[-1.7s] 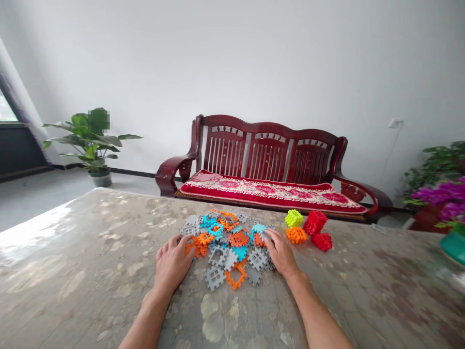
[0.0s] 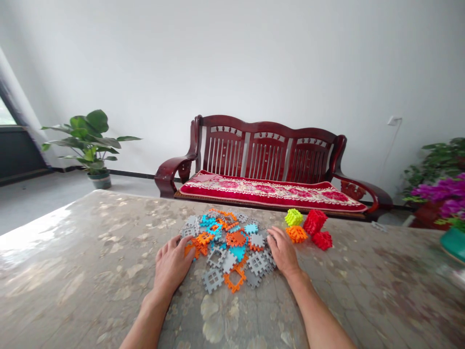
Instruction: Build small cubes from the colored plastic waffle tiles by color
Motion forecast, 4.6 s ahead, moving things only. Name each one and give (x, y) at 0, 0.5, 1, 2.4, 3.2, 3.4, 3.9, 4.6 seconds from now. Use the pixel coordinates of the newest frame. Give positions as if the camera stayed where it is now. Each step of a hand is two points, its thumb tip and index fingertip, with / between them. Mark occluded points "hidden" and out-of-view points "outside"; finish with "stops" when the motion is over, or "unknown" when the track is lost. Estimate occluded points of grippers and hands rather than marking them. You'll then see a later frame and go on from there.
solid gray waffle tile: (258, 239) (257, 245) (257, 246) (264, 245) (271, 237) (271, 237) (267, 236) (273, 233)
right hand: (269, 236)/(266, 231) (271, 236)/(264, 236) (274, 234)/(267, 237) (272, 239)/(266, 237) (282, 238)/(275, 234) (281, 241)/(274, 234) (269, 242)/(268, 232) (275, 238)/(277, 230)

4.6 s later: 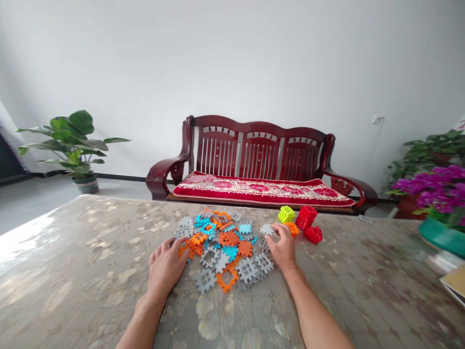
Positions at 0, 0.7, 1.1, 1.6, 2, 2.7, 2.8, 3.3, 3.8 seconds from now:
solid gray waffle tile: (267, 230) (272, 238) (301, 243) (304, 243) (304, 243) (307, 247) stops
right hand: (269, 235)/(270, 227) (274, 243)/(276, 235) (300, 247)/(305, 243) (308, 250)/(307, 249) (308, 248)/(308, 245) (273, 262)/(268, 249) (270, 269)/(264, 248) (270, 269)/(262, 253) (268, 266)/(266, 252)

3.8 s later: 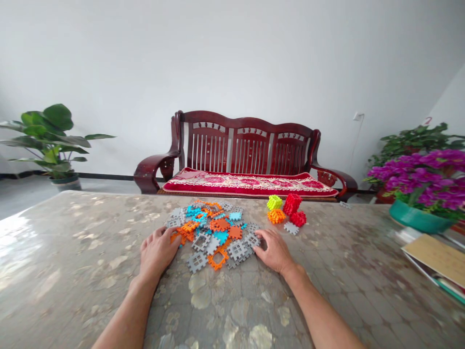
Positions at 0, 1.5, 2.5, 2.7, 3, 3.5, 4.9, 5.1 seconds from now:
gray lattice waffle tile: (252, 240) (293, 226) (290, 227) (290, 227) (290, 227) (290, 227) hidden hidden
gray lattice waffle tile: (238, 250) (238, 250) (238, 250) (238, 250) (237, 250) (250, 235) (291, 226) (292, 226)
right hand: (257, 247)/(254, 235) (297, 231)/(299, 222) (273, 235)/(270, 233) (250, 250)/(248, 239) (235, 262)/(236, 239) (253, 243)/(250, 227) (295, 229)/(296, 221) (295, 231)/(294, 224)

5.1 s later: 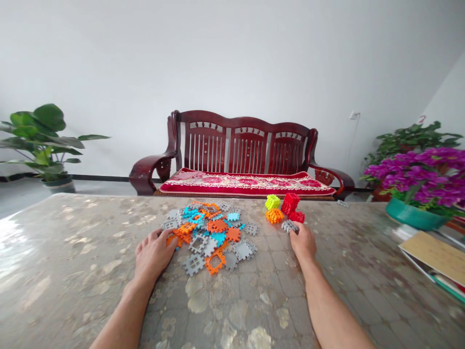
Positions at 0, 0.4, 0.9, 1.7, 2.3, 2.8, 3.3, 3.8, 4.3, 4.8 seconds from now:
solid gray waffle tile: (209, 246) (209, 246) (209, 246) (209, 246) (209, 246) (209, 246) (207, 247) (219, 236) (269, 242) (269, 242)
left hand: (174, 237)/(173, 232) (174, 237)/(173, 232) (174, 237)/(173, 231) (192, 236)/(195, 235) (207, 246)/(208, 237) (193, 234)/(197, 228) (178, 234)/(174, 226) (181, 237)/(179, 229) (169, 228)/(168, 225) (181, 206)/(182, 201)
right hand: (293, 230)/(292, 223) (289, 227)/(284, 222) (263, 239)/(258, 235) (245, 248)/(239, 244) (244, 245)/(238, 244) (226, 255)/(223, 234) (213, 254)/(212, 241) (226, 243)/(222, 231) (277, 249)/(269, 234) (271, 250)/(266, 237)

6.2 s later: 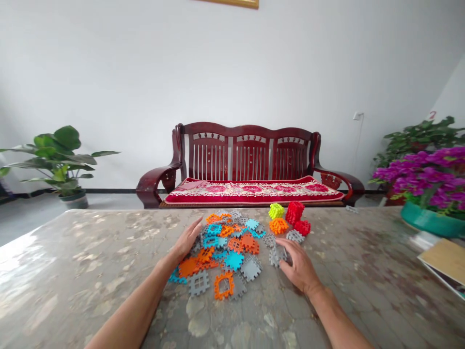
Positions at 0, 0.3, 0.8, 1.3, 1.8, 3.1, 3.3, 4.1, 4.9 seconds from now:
left hand: (200, 224)/(202, 218) (186, 235)/(186, 229) (187, 243)/(187, 236) (188, 243)/(189, 238) stops
right hand: (284, 261)/(274, 242) (301, 244)/(297, 229) (302, 239)/(298, 231) (299, 240)/(298, 234) (297, 242)/(294, 238) (295, 242)/(303, 235) (294, 244)/(302, 234) (292, 244)/(294, 236) (289, 243)/(292, 234)

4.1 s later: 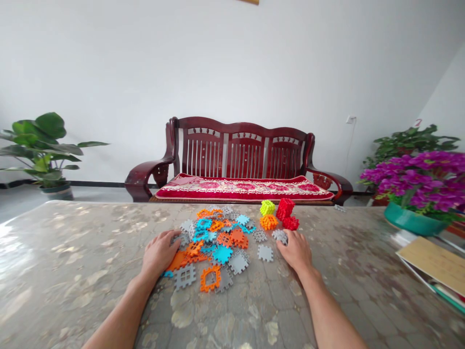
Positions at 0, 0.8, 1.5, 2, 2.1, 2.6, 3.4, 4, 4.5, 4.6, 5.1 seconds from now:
gray lattice waffle tile: hidden hidden hidden hidden hidden hidden (294, 232) (298, 239) stops
right hand: (281, 240)/(284, 232) (278, 239)/(281, 231) (275, 236)/(283, 223) (286, 247)/(285, 226) (289, 248)/(288, 228) (278, 239)/(282, 226) (290, 234)/(295, 229) (297, 242)/(301, 236) (281, 242)/(283, 232) (282, 242)/(283, 232) (268, 263)/(264, 247)

